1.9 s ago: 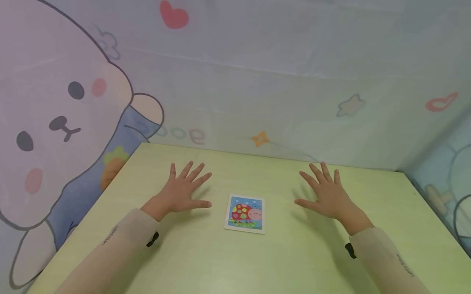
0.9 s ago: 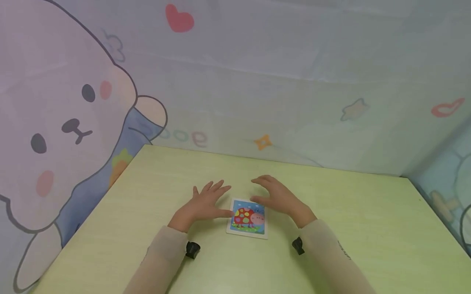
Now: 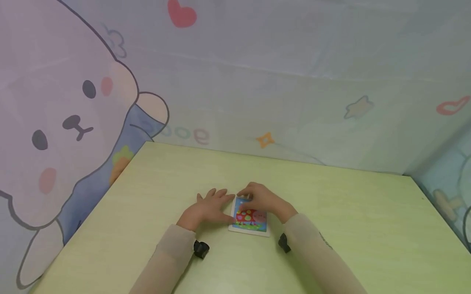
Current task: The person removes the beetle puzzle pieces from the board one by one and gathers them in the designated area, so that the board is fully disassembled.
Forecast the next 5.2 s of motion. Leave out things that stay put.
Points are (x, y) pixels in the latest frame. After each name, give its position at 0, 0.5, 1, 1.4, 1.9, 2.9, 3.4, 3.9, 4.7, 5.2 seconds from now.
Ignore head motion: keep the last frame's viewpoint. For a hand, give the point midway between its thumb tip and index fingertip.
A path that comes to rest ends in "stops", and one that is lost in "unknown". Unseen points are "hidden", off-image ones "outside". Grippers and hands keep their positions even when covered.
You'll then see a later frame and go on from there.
blue corner puzzle piece with red and yellow spot: (241, 203) (241, 203) (241, 203) (241, 203) (240, 202) (240, 201) (243, 199) (265, 195) (286, 194) (286, 194)
right hand: (236, 199) (237, 200) (237, 201) (237, 200) (237, 200) (239, 196) (242, 193) (264, 190) (283, 188) (282, 188)

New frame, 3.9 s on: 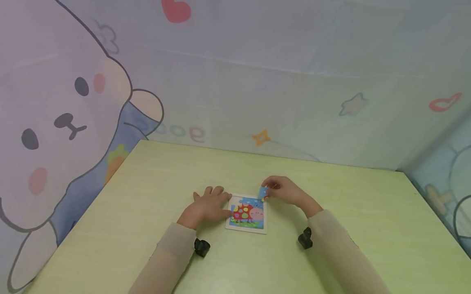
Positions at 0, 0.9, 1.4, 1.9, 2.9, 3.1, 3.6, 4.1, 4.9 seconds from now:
blue corner puzzle piece with red and yellow spot: (263, 193) (283, 191) stops
right hand: (262, 188) (280, 186) (279, 186) (279, 187) (270, 182) (263, 184) (249, 191) (243, 196) (241, 201)

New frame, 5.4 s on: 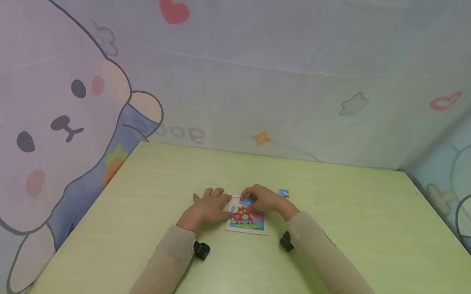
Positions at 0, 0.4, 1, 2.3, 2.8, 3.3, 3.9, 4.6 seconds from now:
blue edge puzzle piece with side tabs: (247, 202) (247, 201) (247, 201) (275, 190) (294, 192) (298, 193) stops
right hand: (242, 202) (242, 201) (244, 199) (271, 186) (290, 188) (293, 189) stops

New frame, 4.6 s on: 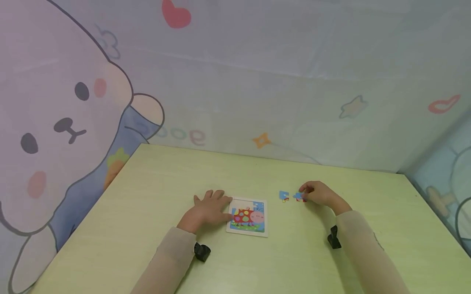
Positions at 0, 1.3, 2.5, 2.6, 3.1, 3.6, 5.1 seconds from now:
right hand: (295, 191) (260, 193) (253, 207) (253, 207) (254, 208) (253, 208) (254, 202)

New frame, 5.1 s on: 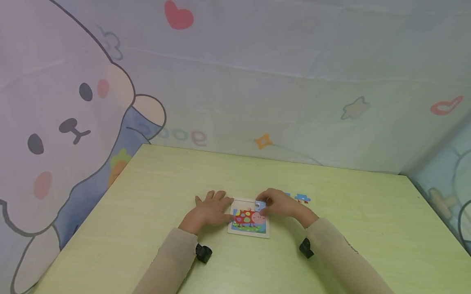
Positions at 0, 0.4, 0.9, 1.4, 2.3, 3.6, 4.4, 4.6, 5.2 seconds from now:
blue sky corner puzzle piece: (261, 206) (260, 206) (264, 203) (291, 194) (319, 197) stops
right hand: (255, 203) (257, 199) (262, 196) (285, 189) (312, 190) (313, 192) (289, 181) (277, 183) (250, 195)

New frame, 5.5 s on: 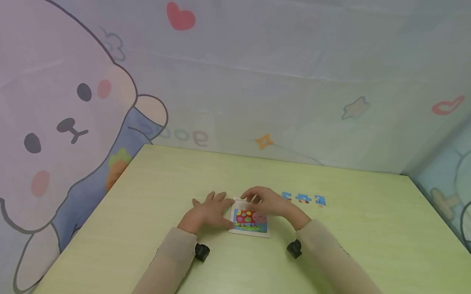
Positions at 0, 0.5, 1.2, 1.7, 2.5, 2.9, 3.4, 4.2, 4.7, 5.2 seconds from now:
red spotted shell puzzle piece: (239, 215) (239, 214) (239, 213) (239, 214) (240, 212) (240, 212) (240, 212) (252, 208) (274, 213) (282, 213)
right hand: (242, 200) (236, 206) (237, 208) (236, 209) (238, 208) (238, 206) (238, 206) (252, 203) (269, 207) (278, 207)

